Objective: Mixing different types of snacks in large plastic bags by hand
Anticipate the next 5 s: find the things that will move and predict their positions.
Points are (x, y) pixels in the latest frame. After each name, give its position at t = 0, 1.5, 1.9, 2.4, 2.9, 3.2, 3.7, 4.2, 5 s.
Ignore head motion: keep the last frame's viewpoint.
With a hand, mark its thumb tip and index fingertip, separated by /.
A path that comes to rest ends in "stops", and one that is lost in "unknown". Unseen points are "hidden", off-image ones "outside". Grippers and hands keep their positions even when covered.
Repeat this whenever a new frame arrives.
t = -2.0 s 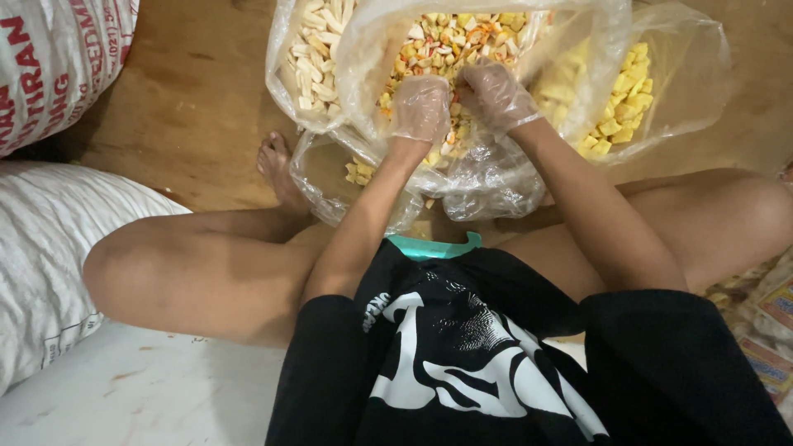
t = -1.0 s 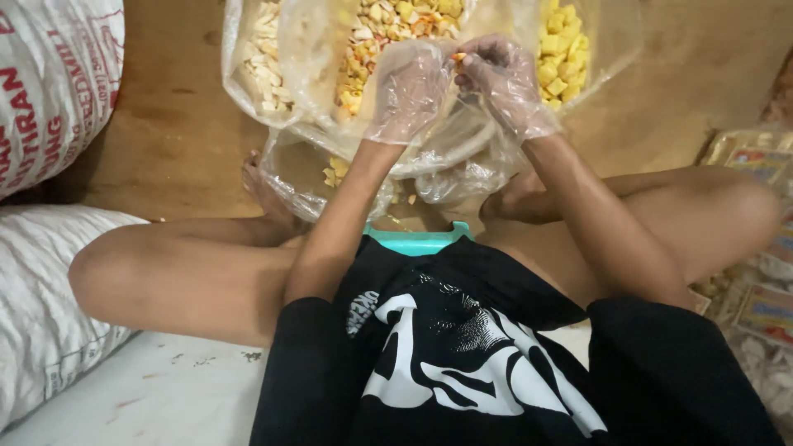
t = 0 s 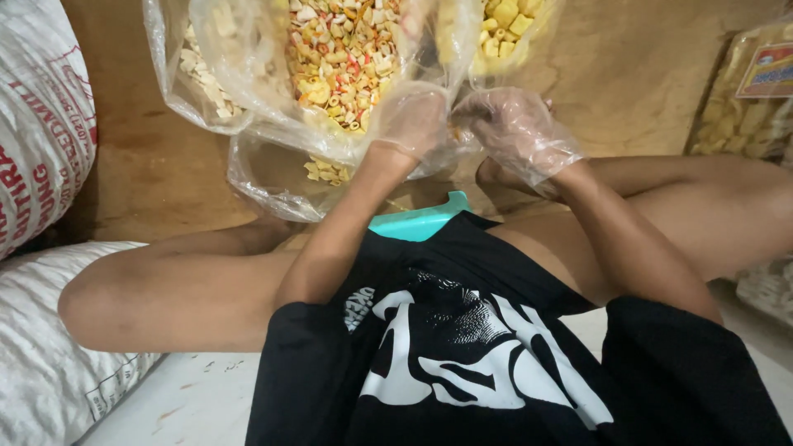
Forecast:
small red-orange snack piece: hidden hidden hidden hidden hidden hidden (357, 32) (429, 49) hidden
left hand: (441, 120)/(437, 128) (282, 64)/(278, 54) (319, 63)/(330, 77) (338, 54)/(349, 65) (340, 46)/(353, 57) (342, 56)/(353, 67) (341, 36)/(342, 33) (407, 73)/(404, 36) (461, 93)/(456, 103)
right hand: (468, 121)/(455, 120) (322, 15)/(299, 24) (345, 39)/(339, 57) (344, 54)/(348, 64) (358, 64)/(351, 61) (345, 52)/(346, 60) (362, 26)/(358, 31) (434, 44)/(428, 45) (468, 121)/(504, 103)

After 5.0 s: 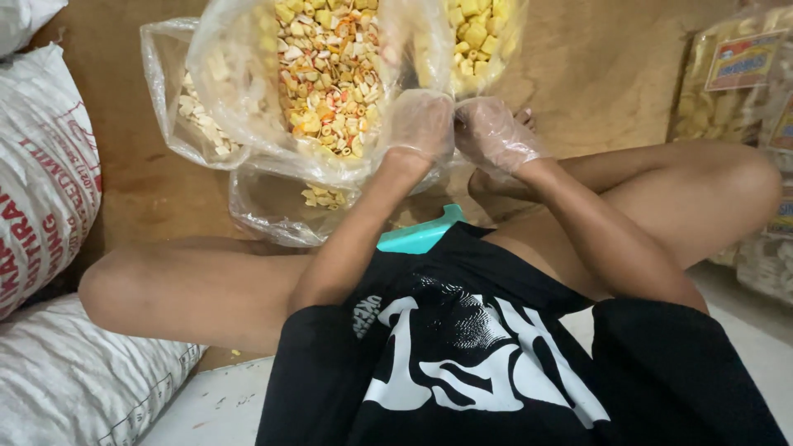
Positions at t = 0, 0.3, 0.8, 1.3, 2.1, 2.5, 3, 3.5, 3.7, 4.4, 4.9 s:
yellow tube-shaped snack piece: hidden hidden hidden hidden hidden hidden hidden hidden hidden (313, 42) (318, 60)
left hand: (442, 113)/(439, 123) (441, 109)/(437, 119) (399, 95)/(402, 106) (320, 82)/(327, 77) (315, 62)/(317, 65) (311, 44)/(315, 51) (306, 32)/(316, 42) (285, 36)/(301, 46) (283, 46)/(296, 49) (295, 48)/(297, 40) (290, 52)/(300, 54)
right hand: (452, 138)/(485, 119) (444, 131)/(449, 127) (412, 82)/(407, 90) (337, 78)/(335, 85) (339, 33)/(345, 48) (314, 15)/(324, 37) (318, 27)/(322, 43) (314, 47)/(313, 58) (310, 74)/(298, 66) (309, 54)/(293, 38) (306, 75)/(301, 66)

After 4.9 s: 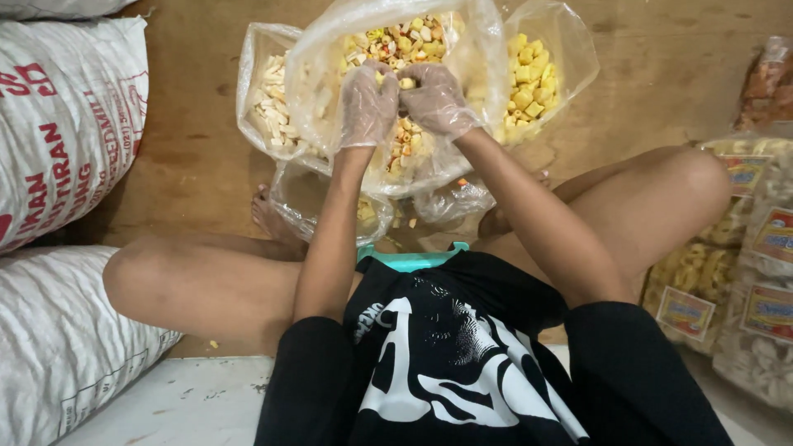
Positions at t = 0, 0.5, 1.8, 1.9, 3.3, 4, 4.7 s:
left hand: (388, 70)/(393, 74) (410, 114)/(405, 126) (526, 47)/(526, 59) (547, 58)/(541, 76) (433, 33)/(431, 46) (387, 68)/(394, 73) (394, 99)/(401, 101)
right hand: (392, 93)/(389, 84) (405, 119)/(409, 119) (529, 60)/(532, 37) (546, 63)/(549, 56) (438, 28)/(429, 20) (415, 65)/(401, 54) (410, 112)/(402, 114)

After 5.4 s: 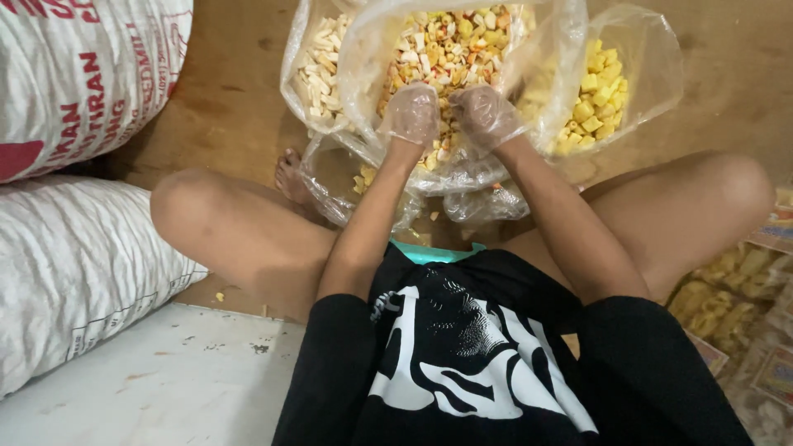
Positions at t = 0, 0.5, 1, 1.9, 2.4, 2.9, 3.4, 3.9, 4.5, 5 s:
left hand: (433, 96)/(440, 101) (435, 68)/(434, 75) (376, 65)/(368, 75) (264, 25)/(274, 43) outside (401, 13)/(413, 18) (412, 59)/(414, 56) (418, 66)/(417, 67) (416, 60)/(413, 65) (406, 52)/(409, 64)
right hand: (449, 110)/(442, 108) (438, 75)/(431, 63) (395, 55)/(384, 43) (313, 10)/(282, 9) outside (452, 2)/(444, 6) (442, 44)/(415, 22) (413, 54)/(415, 44) (415, 62)/(414, 49) (414, 44)/(413, 19)

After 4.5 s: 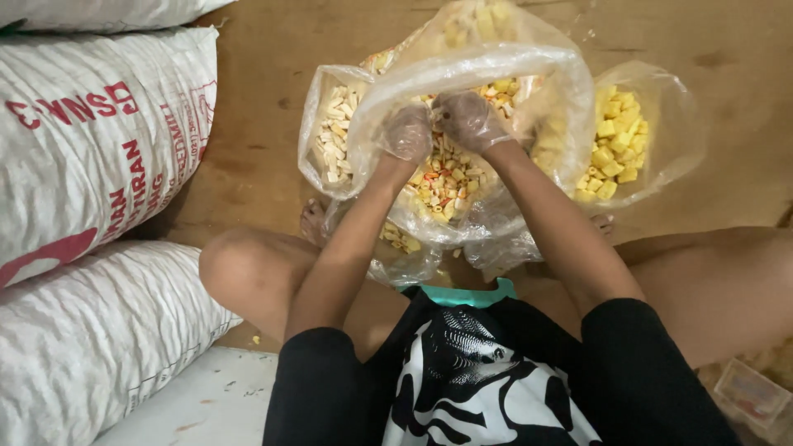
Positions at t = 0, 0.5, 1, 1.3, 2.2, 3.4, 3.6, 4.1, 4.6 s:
few pale snack pieces: hidden (445, 118) (424, 130) (374, 133) hidden hidden hidden hidden hidden
left hand: (436, 123)/(433, 126) (427, 138)/(431, 147) (401, 154)/(408, 156) (355, 154)/(359, 151) (280, 171)/(293, 174) (405, 91)/(429, 87) (409, 99)/(424, 97) (439, 137)/(443, 152) (445, 134)/(448, 140)
right hand: (434, 120)/(433, 108) (434, 123)/(431, 102) (410, 137)/(411, 114) (357, 148)/(353, 127) (327, 132)/(300, 118) (489, 96)/(483, 94) (489, 94)/(483, 84) (482, 123)/(468, 111) (453, 135)/(445, 144)

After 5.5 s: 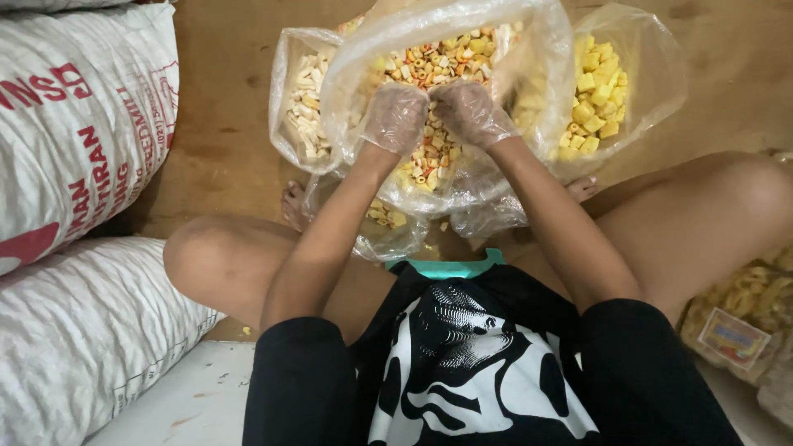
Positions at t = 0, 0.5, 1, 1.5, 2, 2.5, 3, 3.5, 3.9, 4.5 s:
left hand: (421, 102)/(429, 112) (418, 126)/(424, 138) (375, 200)/(373, 204) (367, 206)/(363, 210) (352, 129)/(354, 142) (400, 122)/(405, 134) (388, 128)/(388, 136) (395, 126)/(393, 135) (404, 120)/(406, 134) (395, 128)/(403, 137)
right hand: (435, 101)/(426, 105) (420, 128)/(416, 124) (387, 215)/(391, 206) (383, 215)/(385, 209) (396, 136)/(393, 138) (425, 110)/(416, 109) (401, 122)/(407, 126) (397, 120)/(397, 124) (412, 117)/(409, 121) (413, 114)/(410, 108)

